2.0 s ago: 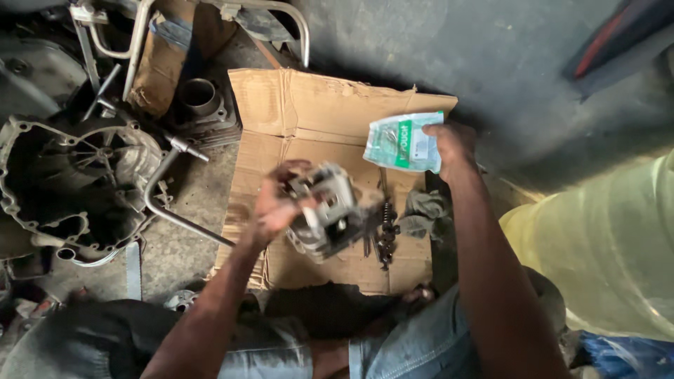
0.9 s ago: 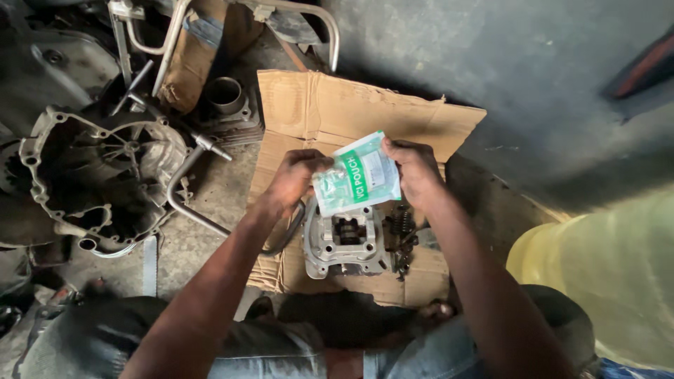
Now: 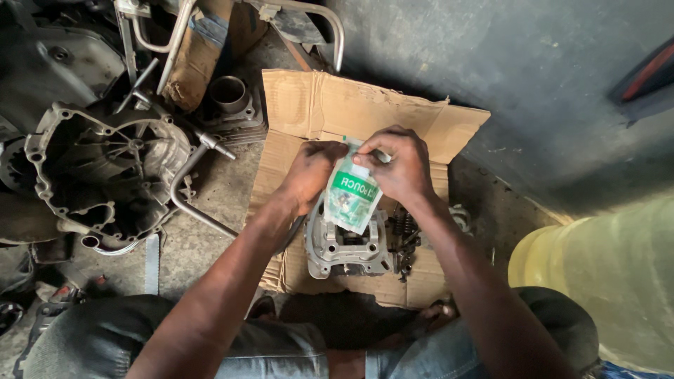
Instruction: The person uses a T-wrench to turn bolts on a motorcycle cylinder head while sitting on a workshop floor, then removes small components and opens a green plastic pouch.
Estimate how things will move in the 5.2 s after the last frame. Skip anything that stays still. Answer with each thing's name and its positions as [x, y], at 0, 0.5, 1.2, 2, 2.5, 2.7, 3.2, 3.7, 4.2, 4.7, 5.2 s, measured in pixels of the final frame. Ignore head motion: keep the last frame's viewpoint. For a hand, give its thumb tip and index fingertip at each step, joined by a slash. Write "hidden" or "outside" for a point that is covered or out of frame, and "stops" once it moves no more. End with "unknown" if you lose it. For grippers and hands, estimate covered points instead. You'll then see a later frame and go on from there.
green and white plastic pouch: [353, 192] [346, 193] [347, 197] [343, 192] [340, 202] [341, 201] [348, 183] [360, 191] [360, 180] [361, 176] [355, 181]
left hand: [344, 148]/[351, 153] [338, 147]/[342, 151] [342, 168]/[336, 169] [335, 183]/[333, 178] [332, 197]/[324, 179] [333, 196]/[324, 181] [323, 162]/[343, 169] [342, 199]/[355, 168] [358, 183]/[370, 152] [361, 165]/[348, 142] [362, 157]/[351, 153]
right hand: [357, 159]/[363, 150] [360, 160]/[355, 160] [349, 182]/[348, 175] [347, 182]/[343, 173] [339, 209]/[336, 198] [343, 214]/[339, 204] [345, 172]/[348, 169] [390, 142]/[380, 149] [387, 165]/[375, 157] [384, 170]/[366, 162] [373, 172]/[372, 168]

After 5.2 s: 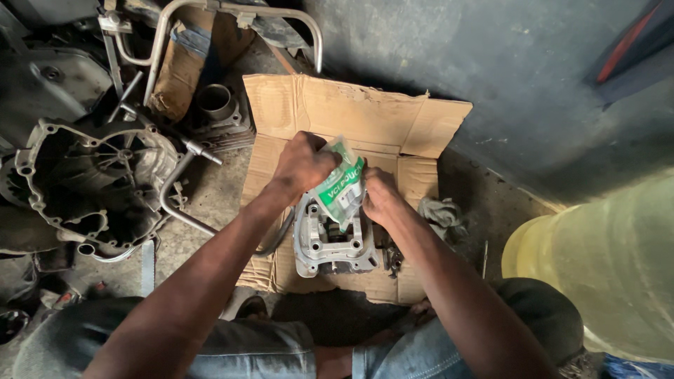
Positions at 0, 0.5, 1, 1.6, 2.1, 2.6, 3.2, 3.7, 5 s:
green and white plastic pouch: [340, 183] [334, 180] [291, 157] [292, 157] [293, 161] [292, 160] [290, 151] [301, 167] [301, 167]
small dark valve seal: hidden hidden [380, 178] [372, 176] [366, 175] stops
left hand: [337, 159]/[329, 156] [321, 158]/[321, 149] [269, 154]/[276, 149] [272, 159]/[275, 154] [273, 161]/[274, 153] [273, 159]/[273, 150] [270, 155]/[273, 151] [266, 157]/[258, 147] [345, 240]/[318, 223]
right hand: [358, 174]/[357, 170] [366, 158]/[356, 166] [369, 160]/[360, 164] [370, 174]/[362, 173] [369, 178]/[362, 172] [391, 179]/[381, 168] [401, 168]/[397, 164] [402, 169]/[403, 160] [397, 208]/[396, 198]

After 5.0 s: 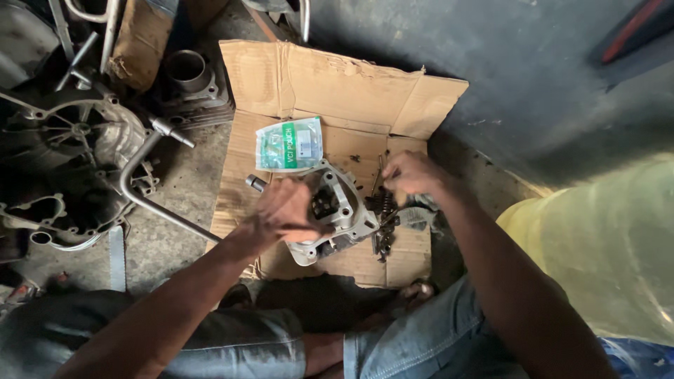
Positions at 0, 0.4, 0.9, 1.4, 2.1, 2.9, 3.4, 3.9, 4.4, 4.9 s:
finned metal cylinder head: [329, 213] [325, 198] [313, 194] [310, 197] [310, 198] [311, 199] [311, 200] [310, 202] [327, 226] [326, 219]
dark coil valve spring: [386, 202] [386, 202] [386, 202] [378, 198] [375, 196] [372, 197] [371, 198] [371, 198] hidden hidden
left hand: [337, 220]/[307, 202] [304, 180]/[301, 177] [288, 175]/[295, 179] [287, 177]/[294, 183] [287, 177]/[293, 184] [289, 179]/[294, 184] [290, 180]/[294, 186] [291, 183]/[294, 187] [327, 228]/[322, 200] [329, 244]/[321, 178]
right hand: [389, 186]/[387, 175] [398, 207]/[404, 196] [393, 204]/[392, 197] [399, 211]/[391, 203] [395, 217]/[394, 207] [371, 211]/[370, 207] [373, 216]/[381, 210] [383, 189]/[387, 193] [393, 161]/[388, 167] [369, 205]/[363, 198]

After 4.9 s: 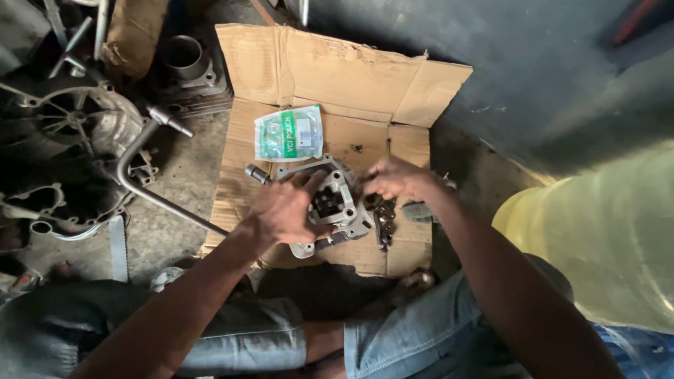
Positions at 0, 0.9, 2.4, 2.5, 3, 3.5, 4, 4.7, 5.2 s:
left hand: [330, 232]/[321, 165] [281, 170]/[275, 160] [296, 213]/[297, 207] [298, 215]/[298, 209] [295, 214]/[288, 196] [280, 218]/[278, 173] [283, 216]/[265, 158] [284, 220]/[277, 164] [279, 185]/[286, 160]
right hand: [369, 193]/[363, 185] [366, 196]/[362, 190] [345, 160]/[339, 155] [351, 162]/[344, 158] [361, 167]/[354, 160] [376, 155]/[374, 150] [368, 152]/[363, 140] [365, 159]/[369, 152] [362, 199]/[355, 188]

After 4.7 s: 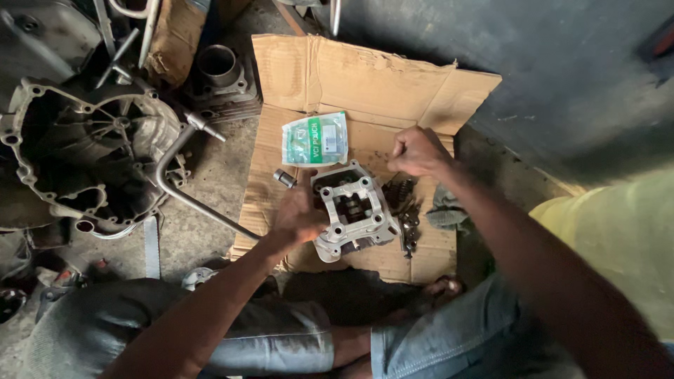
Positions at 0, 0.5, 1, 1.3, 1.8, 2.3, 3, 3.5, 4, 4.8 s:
left hand: [315, 224]/[308, 170] [312, 191]/[318, 166] [324, 171]/[319, 166] [327, 166]/[320, 165] [335, 169]/[331, 173] [331, 170]/[327, 171] [342, 172]/[334, 164] [366, 242]/[351, 184] [366, 237]/[349, 184] [332, 226]/[351, 164]
right hand: [393, 167]/[398, 160] [389, 206]/[382, 195] [399, 206]/[388, 204] [389, 195]/[388, 193] [406, 189]/[374, 162] [372, 209]/[361, 177] [375, 197]/[353, 156] [367, 190]/[351, 168] [380, 201]/[353, 165] [383, 160]/[378, 165]

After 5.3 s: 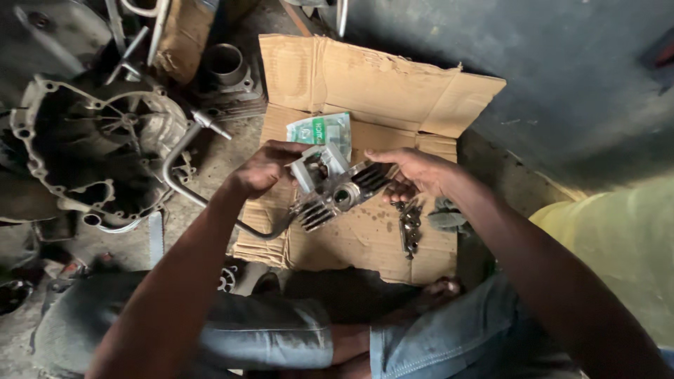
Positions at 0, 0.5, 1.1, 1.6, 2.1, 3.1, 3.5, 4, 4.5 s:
finned metal cylinder head: [339, 189] [343, 201] [342, 209] [342, 209] [336, 207] stops
grey cloth rag: [448, 214] [448, 214] [450, 206] [447, 198] [444, 184] stops
left hand: [291, 171]/[316, 150] [324, 176]/[338, 158] [324, 183]/[347, 163] [326, 183]/[347, 164] [325, 178]/[340, 161] [329, 166]/[342, 158] [333, 167]/[343, 158] [338, 162]/[341, 163] [331, 168]/[338, 167]
right hand: [370, 154]/[378, 186] [408, 187]/[402, 187] [452, 193]/[453, 185] [445, 176]/[432, 162] [367, 263]/[341, 195] [373, 238]/[350, 191] [366, 238]/[342, 186] [378, 234]/[346, 193] [366, 242]/[342, 195]

